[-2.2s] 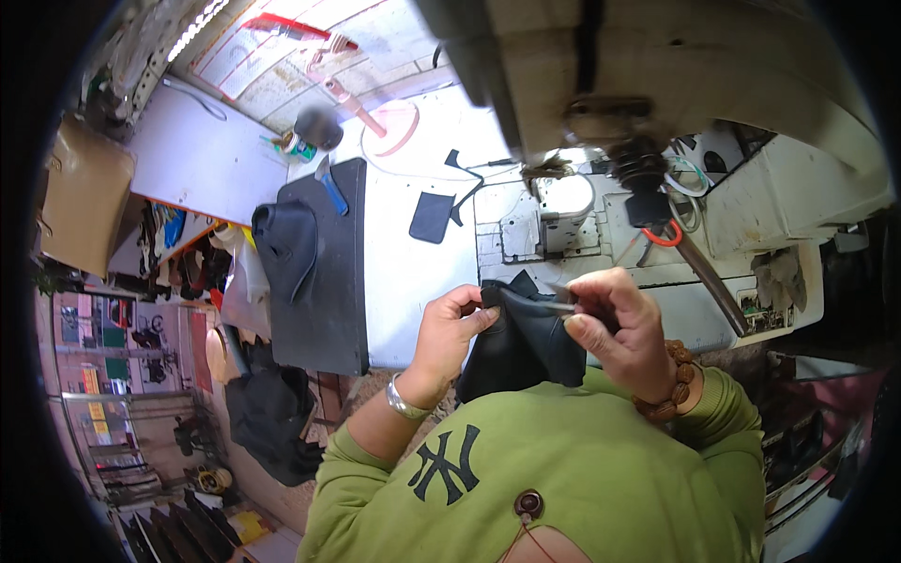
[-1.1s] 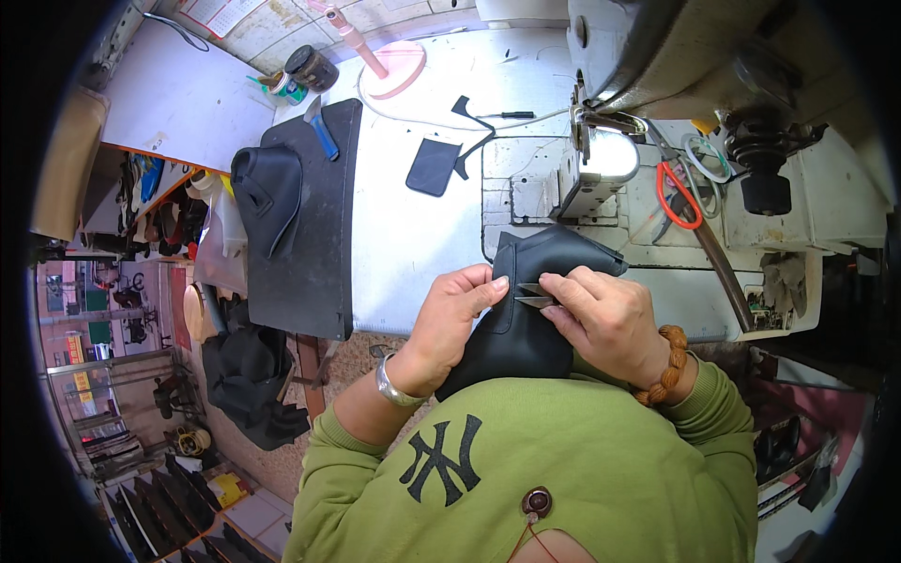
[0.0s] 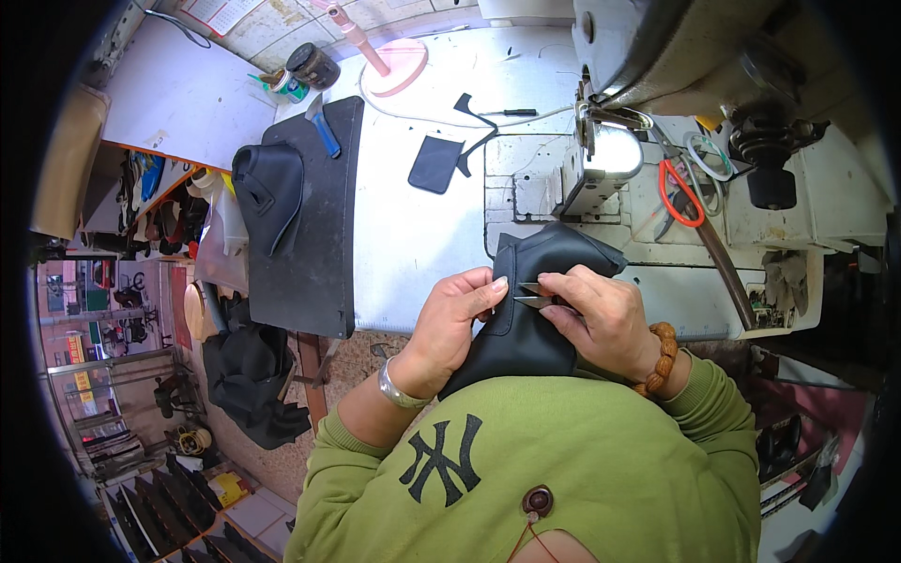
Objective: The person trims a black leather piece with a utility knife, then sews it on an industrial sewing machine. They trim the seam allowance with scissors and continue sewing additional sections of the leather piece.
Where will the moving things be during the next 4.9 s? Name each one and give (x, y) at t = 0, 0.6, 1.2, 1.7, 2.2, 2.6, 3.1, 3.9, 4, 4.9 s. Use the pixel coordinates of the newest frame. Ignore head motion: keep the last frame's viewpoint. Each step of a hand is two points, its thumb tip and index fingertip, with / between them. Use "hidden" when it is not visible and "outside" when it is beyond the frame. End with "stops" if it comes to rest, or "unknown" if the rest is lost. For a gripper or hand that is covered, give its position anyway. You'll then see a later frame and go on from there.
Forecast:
black leather shoe upper: (535, 301) (532, 304) (533, 291) (525, 296) (522, 296) (521, 291) (529, 288) (520, 287) stops
small thread snips: (543, 294) (553, 279) (521, 291) (553, 284) (517, 279) (571, 236) (578, 280) (522, 277) (518, 278) (628, 262)
left hand: (504, 277)/(514, 291) (510, 284)/(516, 295) (499, 276)/(507, 293) (493, 273)/(498, 287) (498, 278)/(500, 290) (492, 275)/(492, 265) (503, 288)/(499, 262) (489, 269)/(486, 266) (488, 270)/(486, 266) (465, 262)/(463, 267)
right hand: (549, 311)/(548, 281) (552, 298)/(552, 270) (524, 295)/(529, 283) (536, 289)/(539, 261) (528, 276)/(534, 273) (550, 237)/(564, 238) (547, 305)/(564, 299) (533, 293)/(543, 285) (530, 289)/(540, 285) (612, 263)/(626, 244)

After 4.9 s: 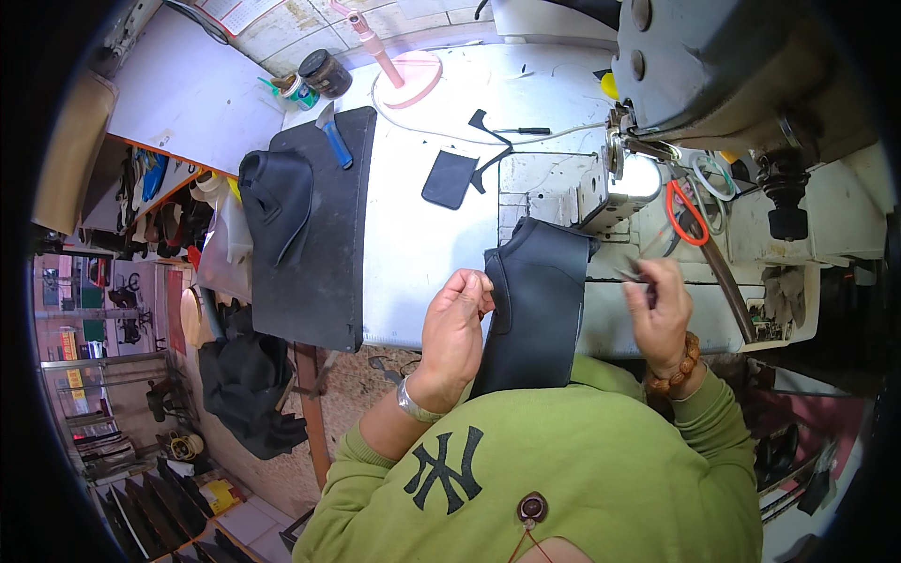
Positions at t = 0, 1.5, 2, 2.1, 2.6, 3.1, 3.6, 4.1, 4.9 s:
black leather shoe upper: (536, 303) (506, 274) (502, 279) (505, 280) (522, 288) (572, 264) (603, 237) (604, 228) (616, 227)
small thread snips: (641, 280) (642, 243) stops
left hand: (483, 278)/(482, 283) (484, 293)/(473, 259) (484, 301)/(469, 265) (483, 300)/(467, 265) (477, 283)/(474, 258) (507, 223)/(508, 219) (554, 170)/(561, 166) (576, 133)/(584, 118) (606, 203)/(592, 184)
right hand: (625, 281)/(638, 263) (507, 291)/(520, 283) (501, 295)/(515, 291) (502, 303)/(516, 301) (562, 285)/(592, 250) (605, 241)/(589, 217) (645, 203)/(655, 192) (667, 222)/(670, 200) (662, 213)/(669, 184)

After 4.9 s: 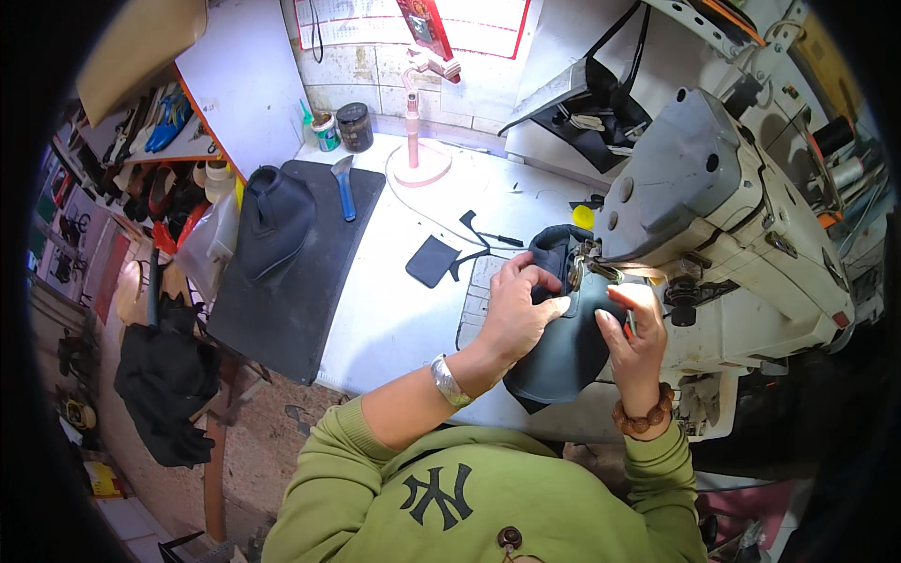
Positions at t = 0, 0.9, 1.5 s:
black leather shoe upper: (566, 324) (560, 326) (552, 337)
right hand: (602, 317)/(611, 297) (553, 342)/(558, 335) (626, 316)/(623, 313)

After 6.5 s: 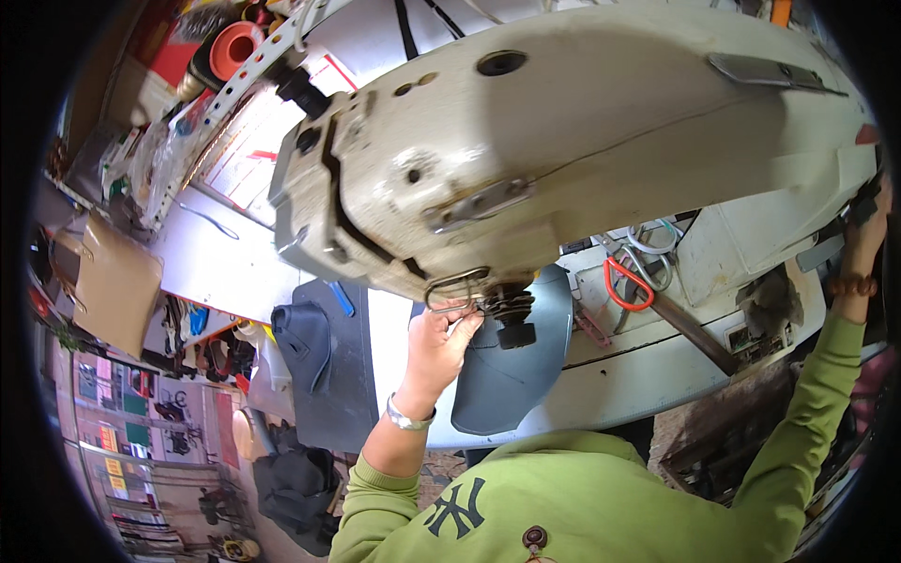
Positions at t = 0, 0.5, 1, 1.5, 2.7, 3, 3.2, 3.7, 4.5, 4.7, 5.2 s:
black leather shoe upper: (510, 359) (512, 353) (513, 362) (530, 359) (530, 362) (523, 360) stops
left hand: (477, 316)/(472, 303) (451, 290)/(446, 280) (491, 305)/(493, 302) (492, 303)/(488, 311) (492, 306)/(494, 308) (494, 306)/(496, 307) (489, 304)/(489, 308) (485, 302)/(489, 300) (479, 317)/(490, 291) (481, 311)/(487, 286) (479, 309)/(483, 289)

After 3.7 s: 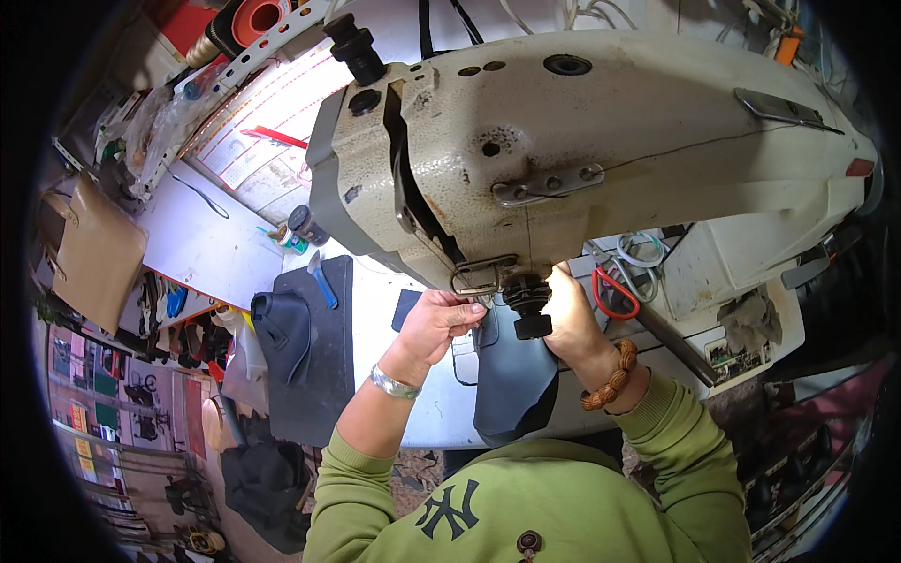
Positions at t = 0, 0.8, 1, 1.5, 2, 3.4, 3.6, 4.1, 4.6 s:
left hand: (479, 301)/(483, 299) (470, 316)/(483, 290) (473, 311)/(480, 285) (471, 308)/(476, 288) (475, 303)/(475, 284) (468, 309)/(474, 288) (468, 303)/(474, 284) (468, 302)/(473, 284) (464, 299)/(467, 280)
right hand: (516, 303)/(514, 274) (516, 294)/(511, 274) (517, 292)/(512, 270) (516, 291)/(509, 270) (515, 291)/(509, 268) (508, 281)/(504, 252) (508, 276)/(504, 250) (506, 274)/(504, 251) (507, 264)/(507, 244)

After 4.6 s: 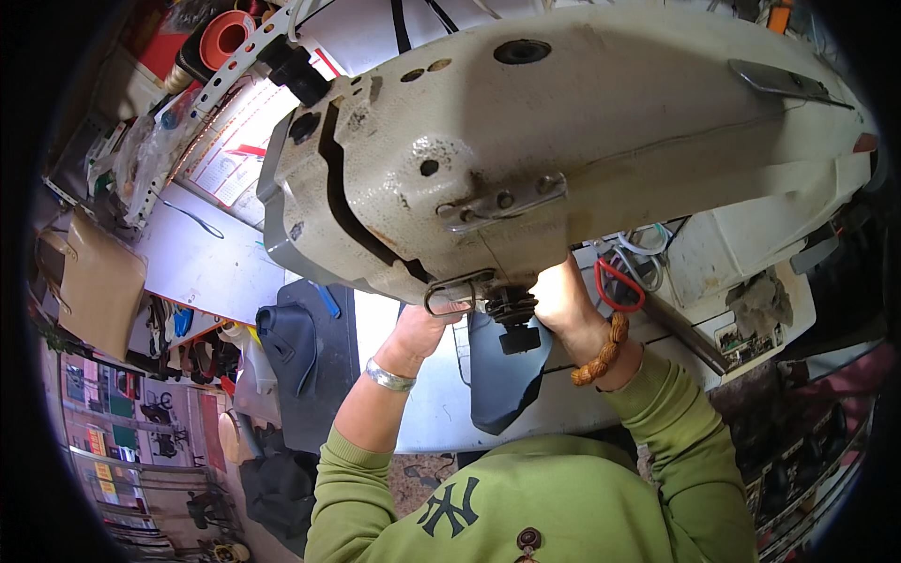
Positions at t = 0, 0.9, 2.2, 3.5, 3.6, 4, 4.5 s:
right hand: (503, 263)/(502, 243) (512, 252)/(497, 242) (529, 315)/(550, 265) (529, 292)/(524, 278) (530, 291)/(523, 277) (530, 283)/(520, 268) (528, 279)/(515, 270)

